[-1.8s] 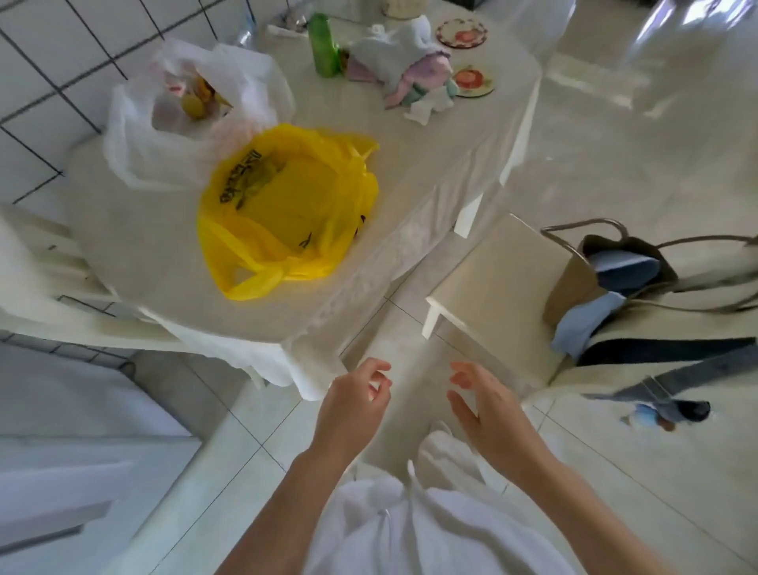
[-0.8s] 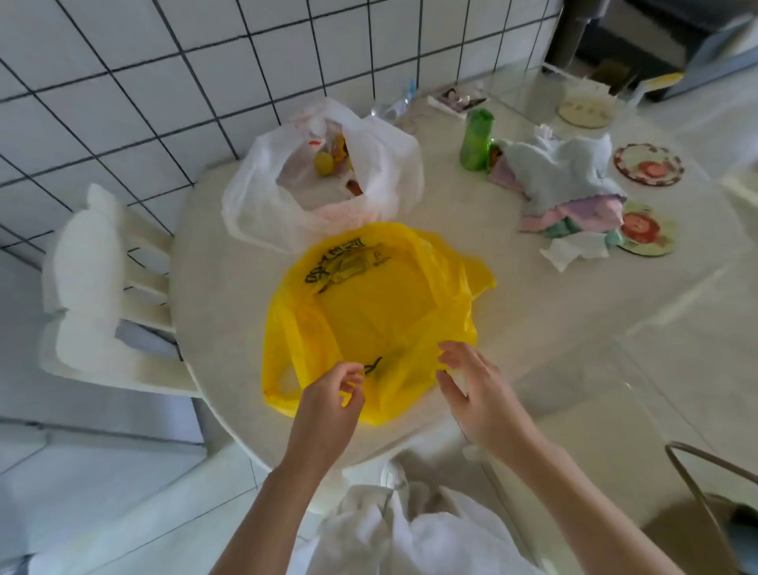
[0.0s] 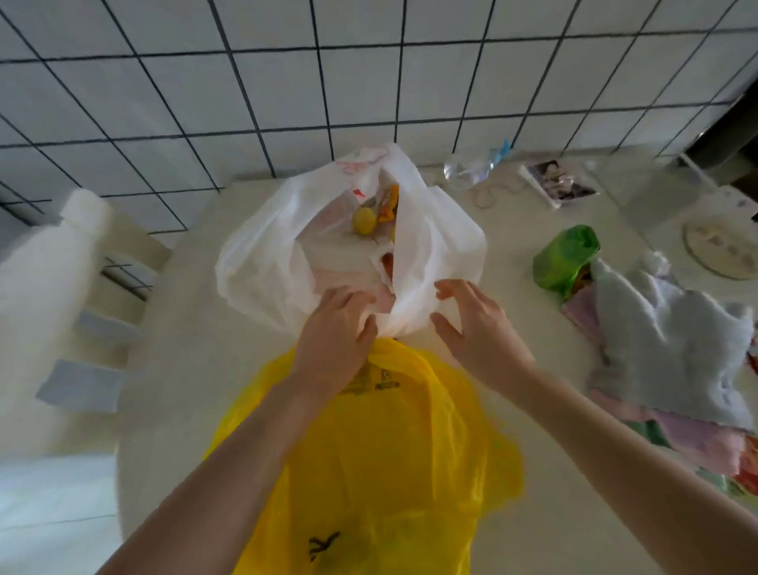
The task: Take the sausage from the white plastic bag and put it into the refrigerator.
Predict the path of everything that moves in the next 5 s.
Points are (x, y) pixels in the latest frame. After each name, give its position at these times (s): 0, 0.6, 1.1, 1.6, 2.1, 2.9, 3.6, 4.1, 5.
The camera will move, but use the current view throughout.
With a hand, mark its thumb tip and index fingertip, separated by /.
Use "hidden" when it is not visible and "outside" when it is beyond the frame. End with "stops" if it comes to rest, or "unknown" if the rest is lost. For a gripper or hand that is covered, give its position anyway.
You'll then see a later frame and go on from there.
white plastic bag: (353, 243) (354, 250) (398, 243) stops
bunch of long orange sausages: hidden hidden (423, 217) (423, 217) (415, 217) (407, 228) (411, 231) (448, 178) (461, 195)
bunch of small sausage snack packets: (387, 207) (387, 207) (387, 207) (391, 204) (397, 200) (394, 211) (378, 220) (398, 235) (393, 231)
left hand: (366, 318)/(370, 301) (350, 214)/(359, 206) (368, 204)/(387, 178) (378, 198)/(394, 176) (403, 200)/(393, 177) (400, 209)/(384, 202) (382, 200)/(383, 204) (391, 224)/(394, 217) (398, 225)/(392, 214)
right hand: (433, 314)/(436, 284) (400, 268)/(373, 205) (487, 238)/(458, 197) (449, 216)/(438, 197) (417, 237)/(414, 196) (420, 243)/(421, 215) (422, 241)/(422, 224) (439, 209)/(451, 170) (448, 219)/(459, 189)

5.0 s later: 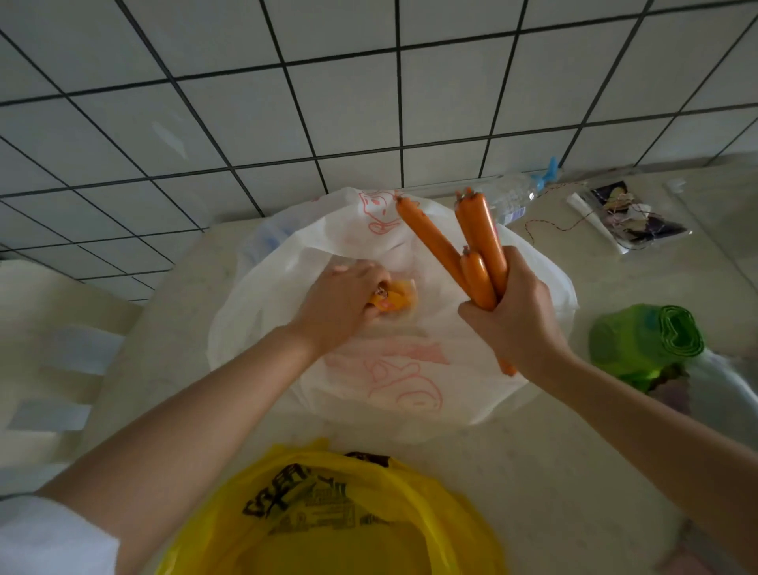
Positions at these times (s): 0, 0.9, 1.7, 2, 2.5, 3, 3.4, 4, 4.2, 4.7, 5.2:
bunch of long orange sausages: (480, 270) outside hidden hidden hidden hidden hidden outside hidden hidden hidden
bunch of small sausage snack packets: (392, 296) outside hidden hidden hidden hidden hidden hidden hidden hidden hidden
left hand: (392, 302)/(385, 285) outside unknown
right hand: (460, 304)/(475, 264) outside unknown

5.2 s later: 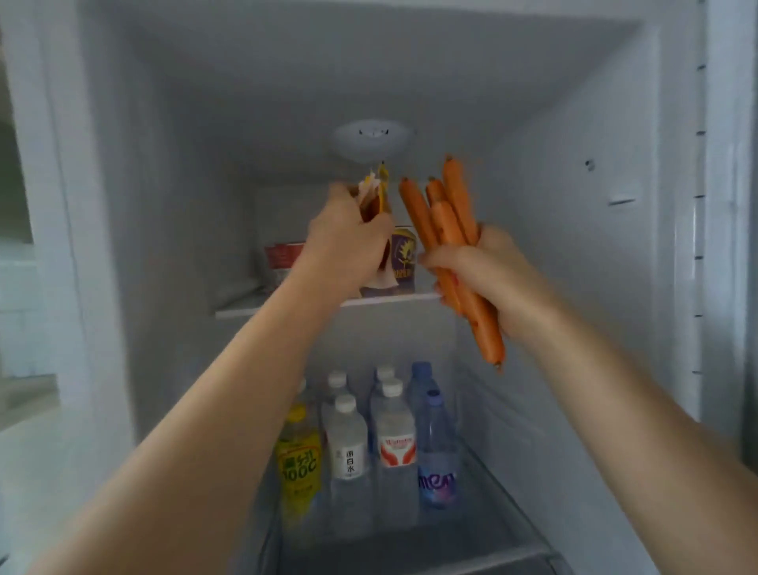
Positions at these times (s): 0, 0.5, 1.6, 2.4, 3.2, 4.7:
bunch of long orange sausages: (457, 251) (458, 261) (452, 279) (464, 281) (457, 278) hidden
bunch of small sausage snack packets: (375, 225) (385, 277) (381, 287) (404, 275) hidden hidden
left hand: (384, 208)/(371, 201) (395, 266)/(379, 264) (409, 266)/(379, 272) (406, 269)/(403, 269) (416, 266)/(416, 249) unknown
right hand: (421, 262)/(432, 247) (440, 256)/(449, 265) (398, 262)/(420, 290) (427, 271)/(443, 287) (471, 255)/(478, 252) unknown

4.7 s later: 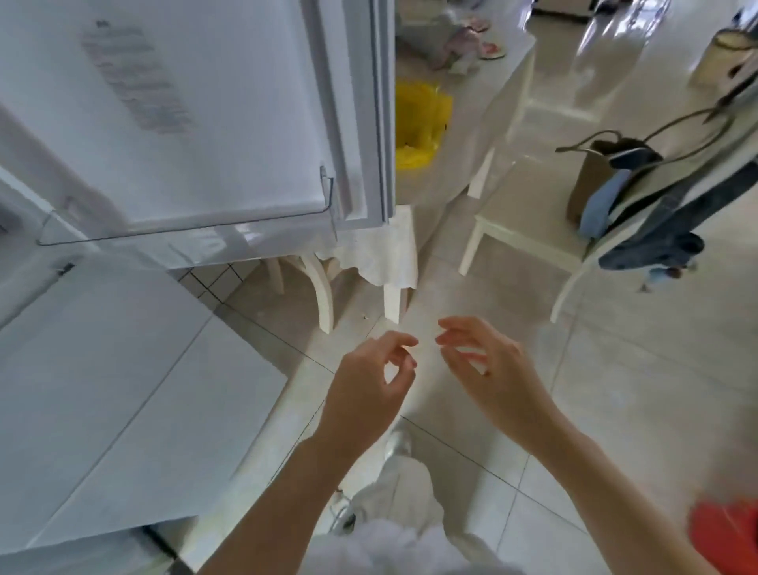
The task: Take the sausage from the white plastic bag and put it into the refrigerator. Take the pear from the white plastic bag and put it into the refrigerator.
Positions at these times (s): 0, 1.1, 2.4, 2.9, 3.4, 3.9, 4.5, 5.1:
yellow pear: hidden hidden (299, 86) (299, 86) (299, 86) (307, 90) (306, 66) (355, 57)
yellow pear: hidden (290, 76) (290, 76) (290, 76) (290, 76) (287, 76) (304, 61) (363, 42)
left hand: (409, 357)/(417, 343) (475, 169)/(477, 167) (349, 64)/(349, 64) (313, 45)/(312, 51) (303, 74)/(285, 73) (313, 90)/(297, 83) (313, 64)/(300, 62) (364, 55)/(347, 53)
right hand: (442, 349)/(439, 324) (532, 150)/(526, 145) (386, 33)/(380, 34) (335, 37)/(325, 34) (307, 67)/(286, 62) (296, 78)/(279, 76) (312, 69)/(296, 57) (370, 54)/(348, 39)

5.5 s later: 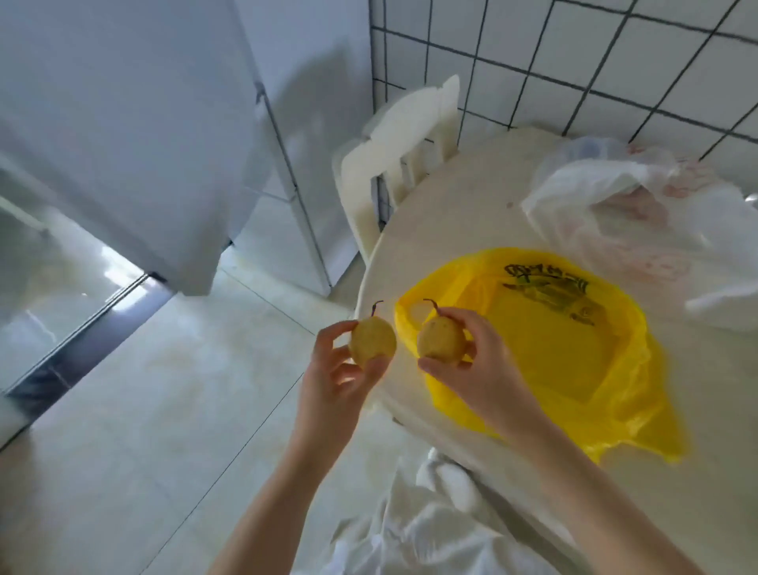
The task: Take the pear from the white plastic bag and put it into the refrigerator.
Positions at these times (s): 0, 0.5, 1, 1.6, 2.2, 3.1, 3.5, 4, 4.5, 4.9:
yellow pear: (373, 341) (64, 527) outside outside outside (127, 18) (160, 70) (161, 78) stops
yellow pear: (441, 340) (169, 497) (8, 401) outside outside (154, 89) (174, 106) (163, 99) stops
left hand: (390, 360)/(365, 329) (69, 551)/(44, 517) outside outside outside (121, 36)/(135, 2) (147, 68)/(173, 59) (156, 58)/(174, 64) (91, 11)/(102, 4) (67, 99)/(78, 99)
right hand: (415, 362)/(435, 310) (142, 541)/(148, 464) outside outside outside (128, 95)/(134, 51) (147, 95)/(164, 78) (131, 78)/(148, 84) (65, 47)/(74, 29) (36, 121)/(70, 117)

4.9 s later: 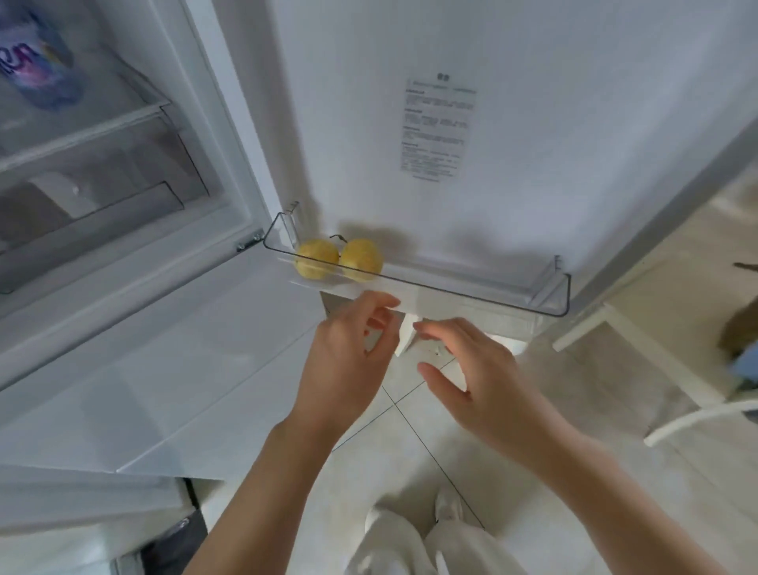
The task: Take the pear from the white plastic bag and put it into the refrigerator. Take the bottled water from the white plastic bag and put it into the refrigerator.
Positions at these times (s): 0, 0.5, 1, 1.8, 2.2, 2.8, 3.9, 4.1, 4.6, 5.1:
white plastic bag: hidden hidden (475, 114) (475, 114) (475, 114) (475, 114) (471, 122) (465, 125) (466, 131) (481, 135)
blue-label water bottle: hidden hidden hidden hidden hidden hidden (436, 86) (436, 86) (441, 90) (461, 91)
clear water bottle with red and white label: hidden hidden hidden hidden hidden hidden (447, 98) (447, 98) (452, 101) (474, 100)
left hand: (394, 317)/(400, 303) (585, 445)/(587, 434) (746, 439)/(743, 431) (624, 206)/(627, 198) (592, 137)/(587, 131) (506, 114)/(496, 110) (429, 120)/(414, 87) (427, 121)/(406, 94) (439, 120)/(416, 112) (450, 111)/(432, 115)
right hand: (422, 361)/(415, 327) (648, 467)/(635, 432) outside/(748, 412) (677, 196)/(665, 189) (619, 135)/(608, 131) (531, 90)/(521, 81) (463, 86)/(453, 85) (459, 82)/(446, 76) (462, 99)/(445, 91) (479, 105)/(464, 89)

